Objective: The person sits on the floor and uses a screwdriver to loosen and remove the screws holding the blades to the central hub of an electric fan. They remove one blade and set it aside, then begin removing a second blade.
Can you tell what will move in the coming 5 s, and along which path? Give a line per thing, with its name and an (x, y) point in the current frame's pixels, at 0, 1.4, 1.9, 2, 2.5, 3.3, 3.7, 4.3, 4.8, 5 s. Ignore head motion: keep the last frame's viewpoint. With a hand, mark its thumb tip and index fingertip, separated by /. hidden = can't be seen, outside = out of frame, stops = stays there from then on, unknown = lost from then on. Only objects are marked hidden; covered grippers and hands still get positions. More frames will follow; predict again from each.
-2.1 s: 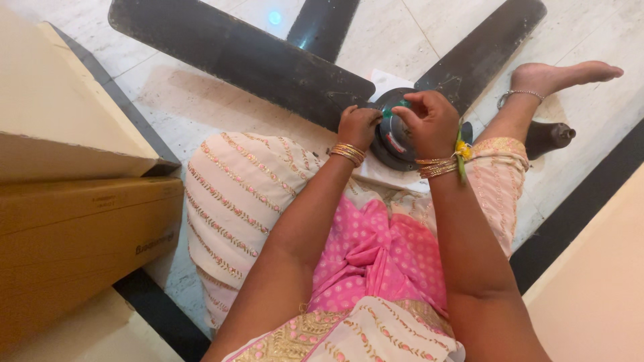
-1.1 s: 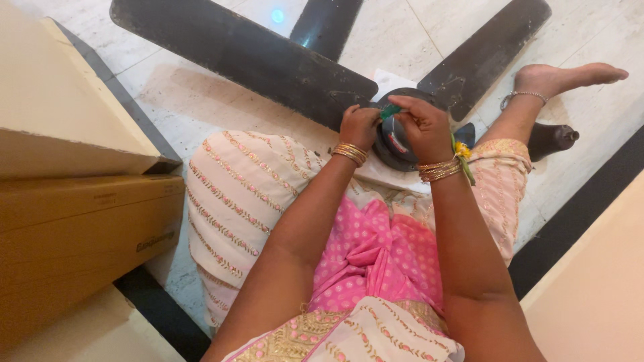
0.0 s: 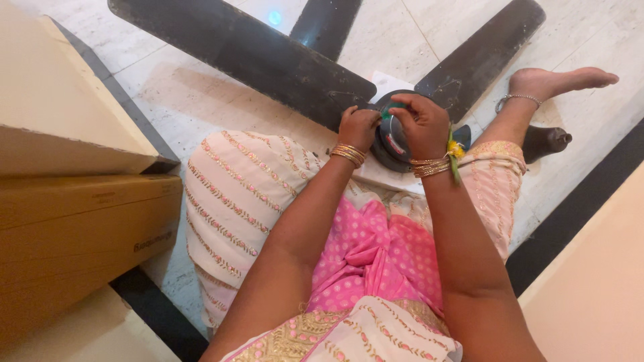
green-handled screwdriver: (389, 112) (451, 142) (457, 162) (458, 162) (443, 163) (439, 160) (435, 191) (442, 159) (449, 168) (468, 167)
black ceiling fan motor with two attached blades: (404, 131) (408, 128) (420, 135) (423, 136) (425, 139) (422, 150) stops
left hand: (378, 120)/(380, 119) (375, 128)/(372, 117) (372, 123)/(378, 111) (370, 121)/(380, 108) (371, 127)/(379, 111) (373, 215)/(361, 210) (369, 182)/(353, 179) (368, 174)/(353, 151) (376, 192)/(372, 165) (368, 198)/(370, 173)
right hand: (394, 109)/(396, 99) (463, 147)/(475, 138) (481, 167)/(486, 161) (483, 167)/(487, 161) (466, 164)/(469, 158) (467, 162)/(465, 159) (445, 160)/(445, 164) (435, 155)/(441, 140) (466, 136)/(467, 133) (510, 150)/(513, 146)

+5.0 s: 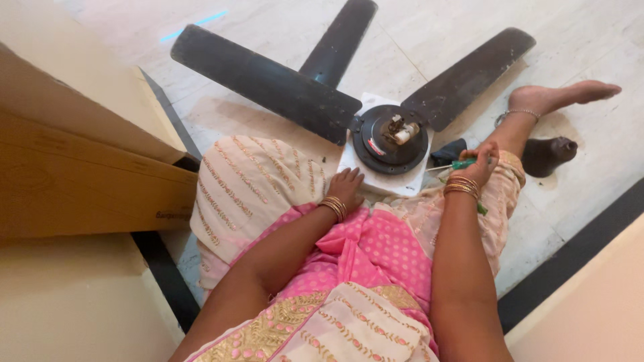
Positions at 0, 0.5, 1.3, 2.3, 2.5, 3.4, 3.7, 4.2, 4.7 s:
green-handled screwdriver: (456, 165) (444, 159) (428, 156) (427, 154) (429, 152) (428, 155) (431, 166) (424, 162) hidden
left hand: (361, 197)/(362, 174) (361, 199)/(363, 176) (359, 199)/(363, 176) (360, 199)/(363, 175) (360, 199)/(363, 175) (365, 196)/(350, 166) stops
right hand: (491, 144)/(497, 142) (465, 139)/(466, 138) (432, 139)/(435, 137) (428, 139)/(431, 138) (424, 139)/(426, 138) (428, 146)/(428, 145) (447, 153)/(444, 154) (429, 154)/(436, 155) (424, 180)/(435, 180)

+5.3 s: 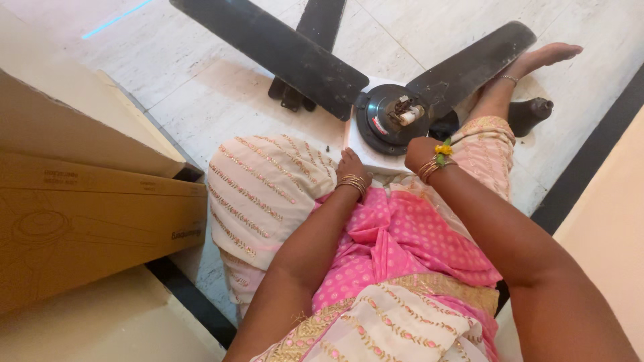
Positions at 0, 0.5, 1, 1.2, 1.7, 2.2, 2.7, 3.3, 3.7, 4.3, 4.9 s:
green-handled screwdriver: hidden hidden hidden hidden (381, 151) (371, 148) (361, 139) (357, 133) (401, 113) (461, 154) (460, 163)
white foam block: (385, 138) (385, 138) (385, 138) (385, 138) (385, 138) (385, 138) (385, 138) (385, 138) (385, 138) (385, 138) (398, 133)
right hand: (415, 156)/(418, 156) (404, 155)/(406, 157) (383, 157)/(388, 157) (378, 158)/(388, 155) (379, 161)/(380, 160) (368, 158)/(376, 150) (359, 149)/(368, 142) (354, 143)/(363, 137) (395, 108)/(394, 113) (483, 133)/(464, 146) (488, 148)/(474, 151)

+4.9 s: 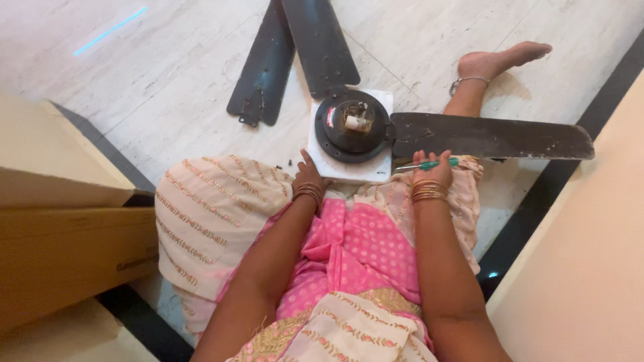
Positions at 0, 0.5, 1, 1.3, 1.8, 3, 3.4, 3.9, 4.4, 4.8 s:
green-handled screwdriver: (425, 165) (427, 163) (419, 172) (396, 176) (371, 168) (359, 172) (360, 173) (318, 168) (314, 163) (329, 160)
black ceiling fan motor with two attached blades: (352, 126) (354, 125) (351, 117) (344, 114) (334, 111) stops
separate black fan blade: (268, 58) (268, 58) (268, 58) (268, 58) (250, 58) (261, 46) (258, 51) (246, 104) (236, 112) (225, 123)
white foam block: (350, 143) (353, 141) (351, 134) (342, 133) (335, 130) stops
left hand: (334, 182)/(299, 148) (335, 181)/(300, 146) (322, 172)/(294, 133) (312, 168)/(288, 127) (258, 133)/(253, 125) (242, 98)/(244, 103) (239, 112)/(244, 113) (276, 154)/(283, 154) (288, 161)/(292, 163) (264, 153)/(274, 153)
right hand: (450, 149)/(439, 152) (445, 146)/(440, 149) (431, 155)/(428, 156) (406, 160)/(398, 158) (390, 149)/(373, 151) (372, 152)/(360, 155) (361, 153)/(355, 154) (305, 170)/(305, 164) (302, 159)/(305, 159) (315, 156)/(312, 158)

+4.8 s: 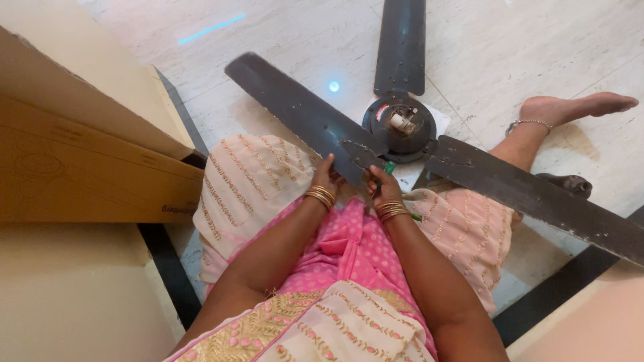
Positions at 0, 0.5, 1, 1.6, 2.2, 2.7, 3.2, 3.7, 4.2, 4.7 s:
green-handled screwdriver: (387, 172) (388, 176) (391, 184) (392, 181) (390, 174) (374, 194) stops
separate black fan blade: (305, 119) (266, 119) (255, 116) (253, 147) (258, 148) (262, 144) (256, 142) (258, 139) (261, 141) (264, 144)
left hand: (329, 153)/(337, 156) (301, 135)/(303, 129) (316, 145)/(312, 142) (311, 152)/(313, 151) (324, 161)/(322, 158) (324, 160)/(318, 154) (331, 161)/(326, 160) stops
right hand: (374, 167)/(372, 169) (382, 163)/(377, 166) (391, 164)/(383, 164) (388, 164)/(381, 163) (384, 179)/(391, 169) (379, 198)/(380, 194) (341, 198)/(339, 199) (326, 174)/(328, 164) (319, 168)/(317, 159) (335, 184)/(330, 173)

